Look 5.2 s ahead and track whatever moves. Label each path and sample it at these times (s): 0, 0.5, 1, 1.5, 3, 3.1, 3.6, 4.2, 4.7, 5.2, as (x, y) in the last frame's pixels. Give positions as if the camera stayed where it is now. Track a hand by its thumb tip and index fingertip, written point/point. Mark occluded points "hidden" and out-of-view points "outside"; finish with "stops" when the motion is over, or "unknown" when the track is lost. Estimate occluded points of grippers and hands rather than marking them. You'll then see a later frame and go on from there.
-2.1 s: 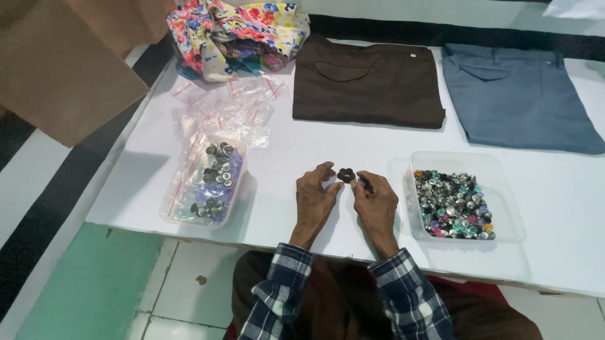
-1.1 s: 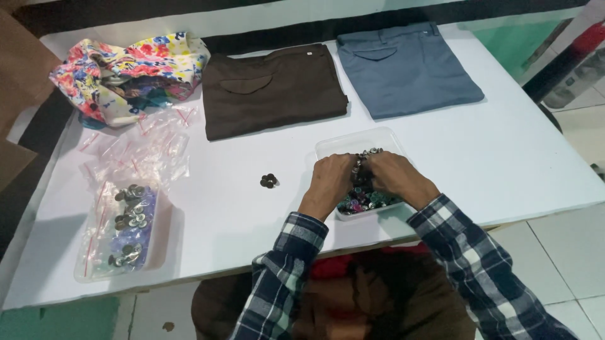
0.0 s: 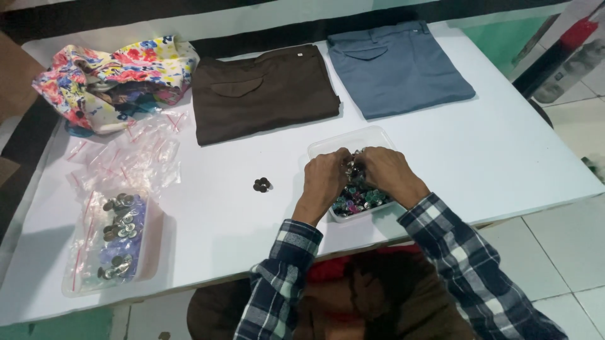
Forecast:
dark brown button: hidden hidden hidden hidden hidden hidden hidden hidden (266, 200) (271, 186)
left hand: (340, 170)/(348, 162) (336, 174)/(348, 162) (354, 167)/(356, 153) (345, 159)/(354, 152) (342, 154)/(347, 151) (343, 155)/(346, 152) (341, 157)/(346, 153) (343, 155)/(351, 151) (255, 192)/(252, 188) (257, 193)/(254, 186)
right hand: (367, 170)/(363, 167) (366, 169)/(366, 161) (361, 160)/(356, 157) (366, 161)/(361, 155) (361, 155)/(355, 154) (363, 153)/(356, 152) (364, 160)/(360, 158) (355, 157)/(349, 149) (272, 199)/(267, 197) (273, 189)/(270, 181)

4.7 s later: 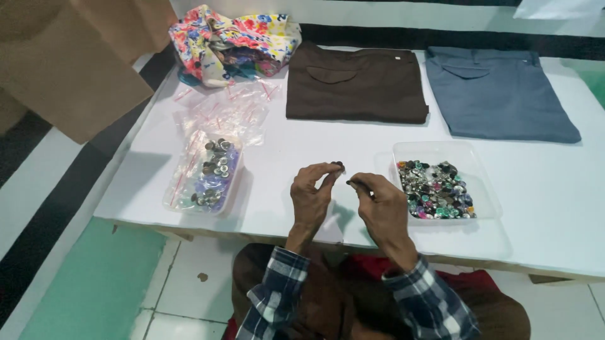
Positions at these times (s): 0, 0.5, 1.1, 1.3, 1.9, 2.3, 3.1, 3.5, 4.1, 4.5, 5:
dark brown button: (339, 165) (331, 171) (328, 172) (328, 172) (328, 172) (329, 171) (329, 170) (330, 170) hidden hidden hidden
dark brown button: (350, 182) (344, 174) (342, 174) (342, 175) (341, 174) (343, 173) (342, 173) (341, 173) hidden hidden hidden
left hand: (341, 172)/(341, 167) (331, 176)/(331, 169) (330, 177)/(327, 168) (330, 176)/(327, 168) (328, 173)/(328, 167) (328, 173)/(328, 168) (327, 171)/(327, 167) (327, 173)/(328, 167) (328, 173)/(323, 157) (328, 174)/(324, 160) (329, 177)/(324, 164)
right hand: (355, 183)/(352, 180) (345, 177)/(345, 169) stops

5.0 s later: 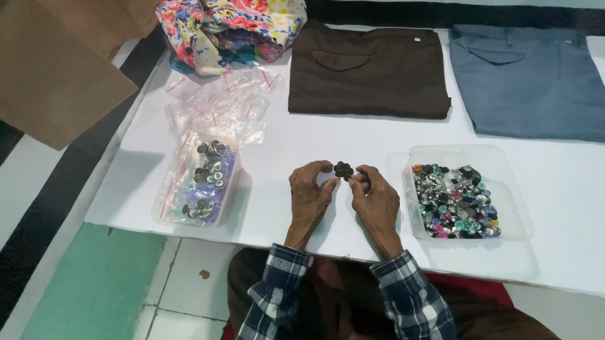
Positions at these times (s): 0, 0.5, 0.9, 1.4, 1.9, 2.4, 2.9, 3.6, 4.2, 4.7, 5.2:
dark brown button: hidden hidden hidden hidden hidden hidden hidden hidden hidden (473, 174) (377, 193)
dark brown button: hidden hidden hidden hidden hidden hidden hidden hidden hidden (486, 176) (394, 208)
left hand: (337, 181)/(331, 167) (338, 180)/(333, 167) (339, 184)/(333, 170) (430, 199)/(433, 193) (428, 185)/(433, 189) (462, 189)/(474, 177) (465, 175)/(464, 165) (458, 183)/(471, 169) (458, 173)/(465, 165) (462, 178)/(476, 174) (376, 194)/(376, 190)
right hand: (352, 182)/(358, 170) (354, 183)/(357, 170) (355, 184)/(360, 172) (458, 210)/(458, 201) (467, 189)/(456, 180) (479, 184)/(466, 190) (461, 199)/(455, 192) (480, 183)/(470, 177) (487, 198)/(475, 193) (486, 186)/(480, 177) (401, 209)/(397, 204)

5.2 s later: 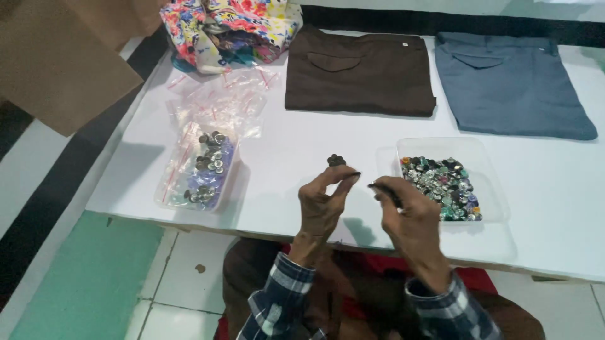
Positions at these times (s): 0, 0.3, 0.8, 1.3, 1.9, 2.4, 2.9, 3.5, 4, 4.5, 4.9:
small clear zip bag with red seal: hidden hidden hidden (265, 141) (266, 141) (308, 154) (331, 159) (338, 165) (343, 159) (341, 153) (339, 150)
dark brown button: (357, 175) (328, 178) (333, 176) hidden hidden hidden hidden hidden hidden hidden hidden
dark brown button: (372, 186) (336, 179) (340, 178) (336, 181) (336, 181) (336, 181) (336, 181) (336, 181) hidden hidden hidden
left hand: (357, 176)/(356, 172) (325, 178)/(328, 174) (333, 179)/(333, 169) (273, 172)/(275, 160) (276, 174)/(278, 165) (301, 149)/(303, 144) (338, 173)/(333, 154) (328, 155)/(321, 139) (347, 160)/(347, 158) (340, 153)/(325, 135) (337, 154)/(338, 155)
right hand: (379, 190)/(375, 185) (342, 179)/(340, 175) (345, 178)/(348, 172) (271, 143)/(268, 136) (278, 133)/(277, 132) (331, 169)/(325, 165) (341, 153)/(338, 149) (347, 172)/(348, 169) (349, 169)/(340, 163) (354, 155)/(351, 148) (351, 154)/(342, 147)

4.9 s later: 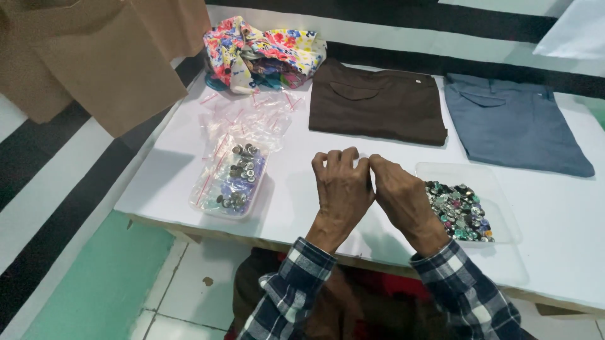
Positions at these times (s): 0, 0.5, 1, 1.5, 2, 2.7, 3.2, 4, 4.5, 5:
small clear zip bag with red seal: (368, 165) (368, 170) (382, 210) (388, 217) (371, 228) (371, 194) (379, 213) (372, 221) (358, 247) (351, 223)
left hand: (364, 169)/(365, 170) (366, 163)/(368, 162) (379, 209)/(384, 196) (371, 213)/(375, 206) (367, 221)/(370, 215) (360, 204)/(367, 185) (370, 210)/(384, 207) (368, 219)/(367, 219) (357, 235)/(357, 234) (346, 210)/(350, 217)
right hand: (378, 169)/(371, 162) (376, 173)/(373, 174) (383, 194)/(383, 193) (385, 201)/(386, 202) (377, 219)/(370, 215) (391, 203)/(390, 195) (386, 213)/(382, 209) (382, 218)/(377, 217) (370, 243)/(357, 244) (369, 222)/(355, 209)

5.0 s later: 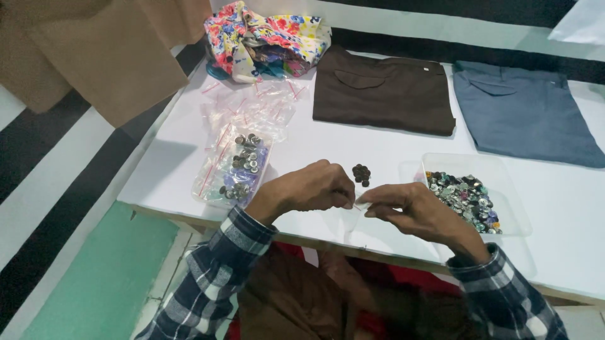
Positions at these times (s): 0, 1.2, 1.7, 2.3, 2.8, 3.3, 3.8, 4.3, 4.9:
small clear zip bag with red seal: (354, 216) (337, 181) (335, 180) (340, 185) (327, 171) (330, 177) (333, 182) (340, 183) (325, 174)
dark brown button: (366, 183) (373, 181) (373, 183) (348, 164) (322, 181) (325, 186) (328, 190) (336, 190) (319, 185)
dark brown button: hidden hidden hidden hidden hidden (357, 179) (357, 167) (341, 180) (320, 179)
left hand: (348, 204)/(352, 210) (335, 173)/(339, 167) (331, 170)/(333, 166) (339, 174)/(341, 170) (325, 164)/(326, 162) (330, 168)/(330, 168) (334, 170)/(333, 170) (339, 172)/(339, 172) (321, 168)/(321, 167)
right hand: (371, 215)/(357, 202) (374, 188)/(372, 175) (375, 186)/(372, 179) (354, 172)/(347, 159) (375, 175)/(371, 166) (360, 181)/(358, 176) (363, 169)/(363, 164) (356, 168)/(348, 158) (357, 177)/(356, 171)

